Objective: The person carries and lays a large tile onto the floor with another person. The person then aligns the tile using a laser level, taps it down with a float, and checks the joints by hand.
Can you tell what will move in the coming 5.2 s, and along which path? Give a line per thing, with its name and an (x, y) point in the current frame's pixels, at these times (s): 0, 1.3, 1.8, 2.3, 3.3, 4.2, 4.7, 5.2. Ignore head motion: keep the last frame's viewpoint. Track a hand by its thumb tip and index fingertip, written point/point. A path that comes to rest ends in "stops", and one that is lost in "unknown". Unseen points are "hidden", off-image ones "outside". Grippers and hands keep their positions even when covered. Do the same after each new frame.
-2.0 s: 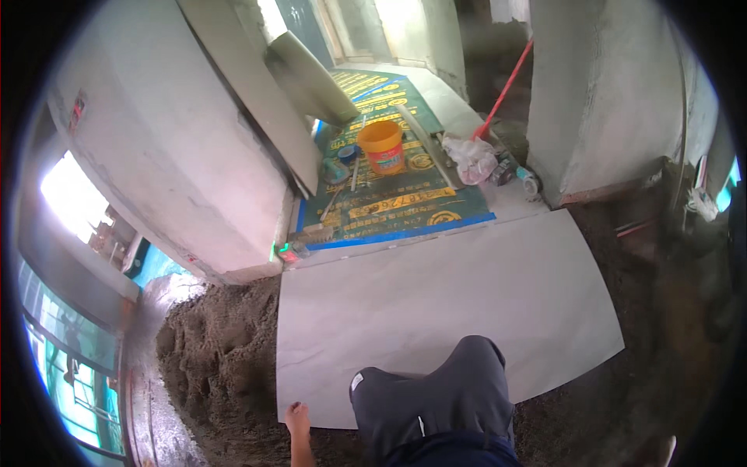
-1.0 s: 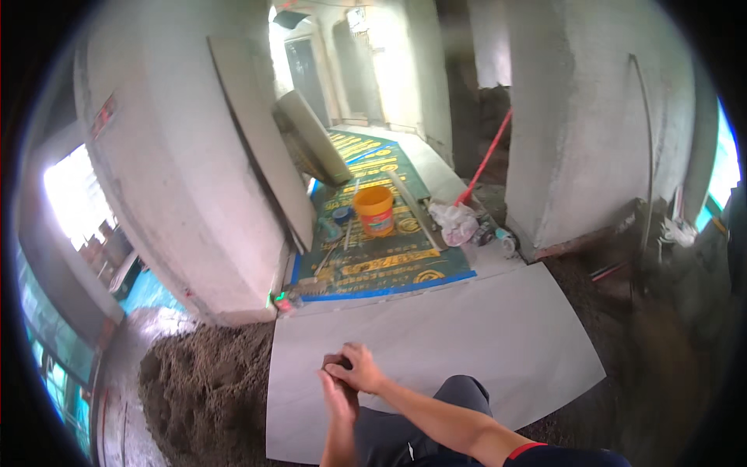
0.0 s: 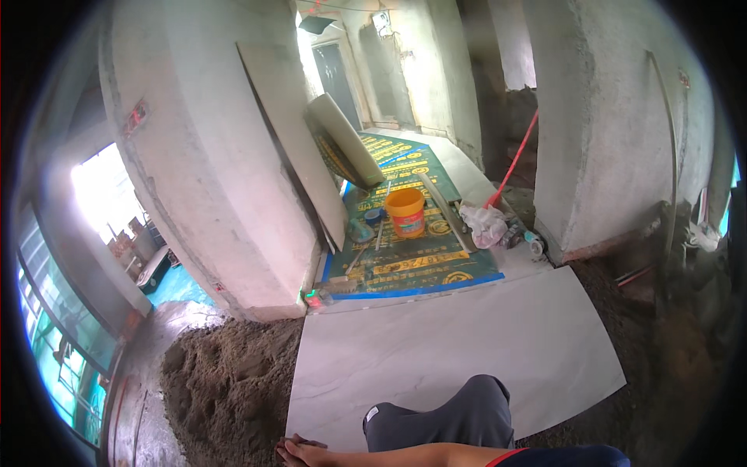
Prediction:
brown cloth rag: (286, 451) (427, 344) (340, 360) (335, 430) (384, 286) stops
orange plastic bucket with red label: (406, 212) (406, 212) (406, 212) (406, 212) (406, 212) (428, 210) stops
rectangular tapping float with white handle: hidden hidden hidden hidden hidden (389, 200) (406, 206) (393, 234)
left hand: (290, 444)/(288, 432) (450, 348)/(449, 345) (359, 363)/(346, 357) (361, 432)/(344, 429) (378, 283)/(369, 281) (386, 292)/(375, 288) (385, 290)/(374, 286) (381, 285)/(370, 281)
right hand: (281, 439)/(278, 441) (542, 370)/(546, 370) (483, 347)/(504, 337) (475, 346)/(491, 336) (433, 347)/(437, 336) (418, 215)/(419, 207) (400, 217)/(400, 220) (400, 245)/(405, 250)

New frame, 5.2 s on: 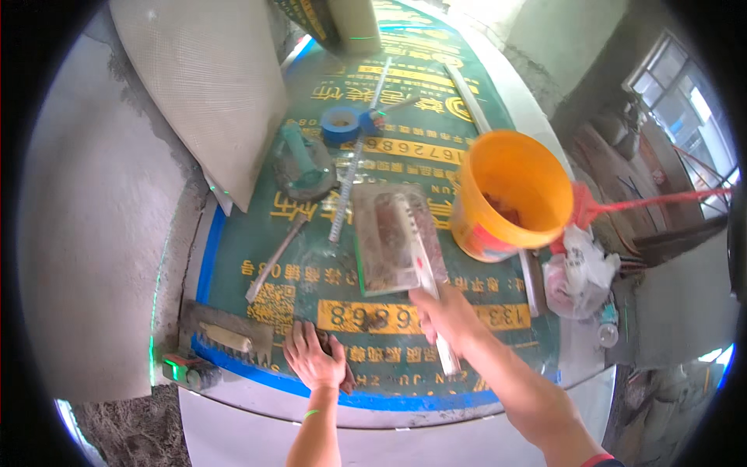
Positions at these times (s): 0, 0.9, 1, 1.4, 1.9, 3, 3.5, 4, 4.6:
brown cloth rag: (335, 358) (330, 382) stops
rectangular tapping float with white handle: (397, 239) outside outside outside (568, 447) outside stops
left hand: (331, 338)/(308, 323) (392, 459)/(374, 437) outside outside outside/(457, 453) (470, 466)/(461, 453) (466, 464)/(459, 452) (462, 464)/(459, 453) outside/(461, 456)

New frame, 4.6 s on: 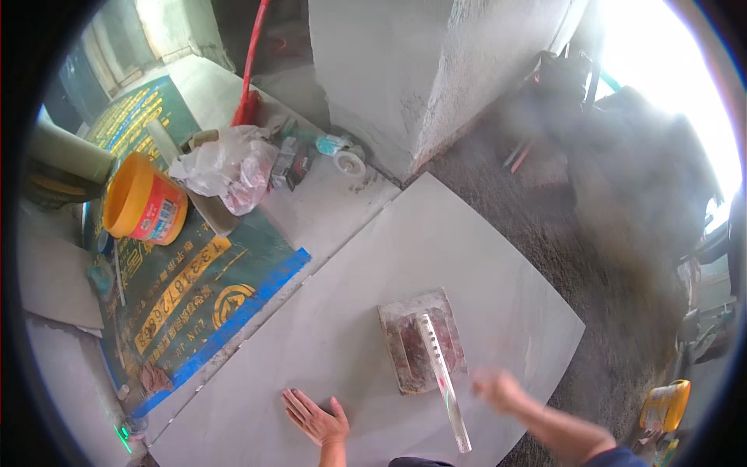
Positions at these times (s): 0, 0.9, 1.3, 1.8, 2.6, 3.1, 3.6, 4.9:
rectangular tapping float with white handle: (423, 341) (500, 287) (444, 289) (530, 242) (413, 283) (454, 365) (515, 357) (427, 312)
left hand: (332, 402)/(292, 391) (328, 391)/(288, 382) (312, 348)/(274, 330) (309, 337)/(270, 319) (306, 338)/(268, 320) (342, 425)/(307, 422) (342, 420)/(301, 418) (362, 413)/(323, 403)
right hand: (470, 379)/(476, 376) (542, 326)/(529, 353) (469, 320)/(466, 344) (556, 308)/(538, 327) (433, 303)/(440, 334) (473, 389)/(471, 416) (531, 371)/(516, 398) (448, 330)/(460, 332)

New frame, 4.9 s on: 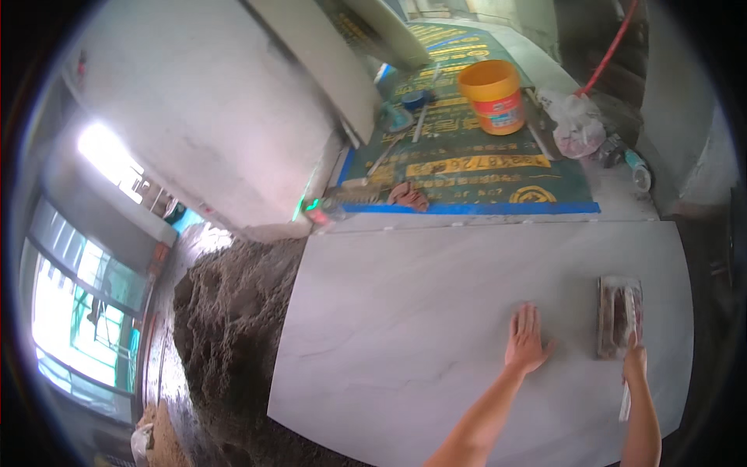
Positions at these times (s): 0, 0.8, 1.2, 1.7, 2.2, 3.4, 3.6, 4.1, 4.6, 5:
rectangular tapping float with white handle: (620, 318) (568, 338) (471, 309) (396, 282) (350, 273) (409, 319) (504, 333) (385, 398) (344, 318) (371, 291)
left hand: (547, 338)/(529, 309) (364, 376)/(335, 367) (366, 376)/(337, 366) (370, 374)/(343, 366) (371, 372)/(343, 364) (360, 380)/(335, 364) (338, 415)/(315, 405) (334, 416)/(317, 411) stops
right hand: (630, 332)/(626, 350) (577, 422)/(580, 414) (499, 320)/(507, 347) (417, 280)/(434, 306) (367, 265)/(385, 291) (425, 319)/(450, 330) (523, 340)/(539, 353) (420, 422)/(451, 423) (365, 328)/(395, 335) (382, 298)/(405, 312)

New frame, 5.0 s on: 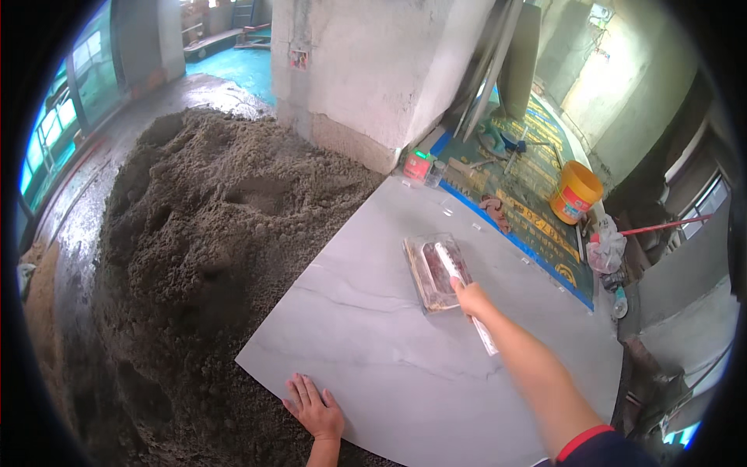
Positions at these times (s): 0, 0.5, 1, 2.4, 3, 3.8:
rectangular tapping float with white handle: (439, 272) (481, 286) (525, 318) outside (581, 456) (635, 399)
left hand: (326, 393)/(304, 379) (331, 363)/(295, 348) (326, 347)/(293, 329) (520, 432)/(524, 403) (522, 403)/(516, 377) (537, 362)/(527, 340)
right hand: (452, 285)/(460, 309) (522, 302)/(515, 325) (545, 331)/(530, 353) outside outside (632, 422)/(617, 431)

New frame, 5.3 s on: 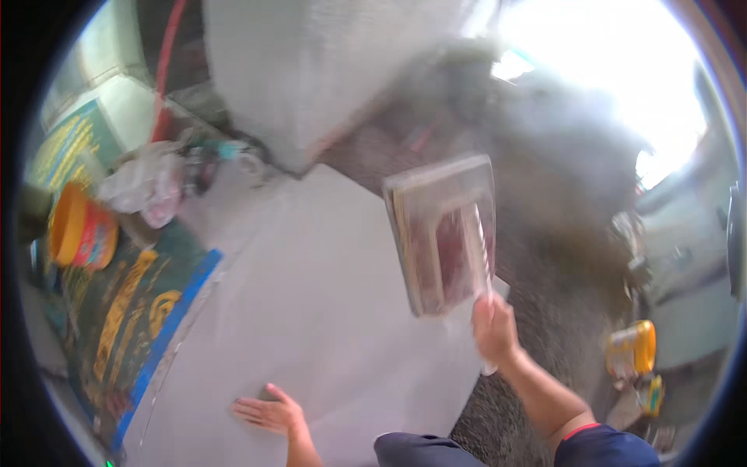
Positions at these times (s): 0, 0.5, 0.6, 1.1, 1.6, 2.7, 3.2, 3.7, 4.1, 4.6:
rectangular tapping float with white handle: (444, 236) (479, 296) (429, 318) (367, 252) (340, 250) (228, 374) (241, 402) outside outside outside
left hand: (266, 387)/(235, 400) (260, 385)/(230, 400) (261, 384)/(231, 399) (256, 368)/(221, 377) (244, 339)/(207, 330) (249, 461)/(219, 459) outside outside outside outside
right hand: (468, 294)/(464, 313) (489, 340)/(480, 352) (451, 330)/(450, 346) (394, 255)/(403, 279) (366, 258)/(383, 286) (282, 397)/(309, 395) (262, 408)/(282, 391) outside outside/(204, 462) outside

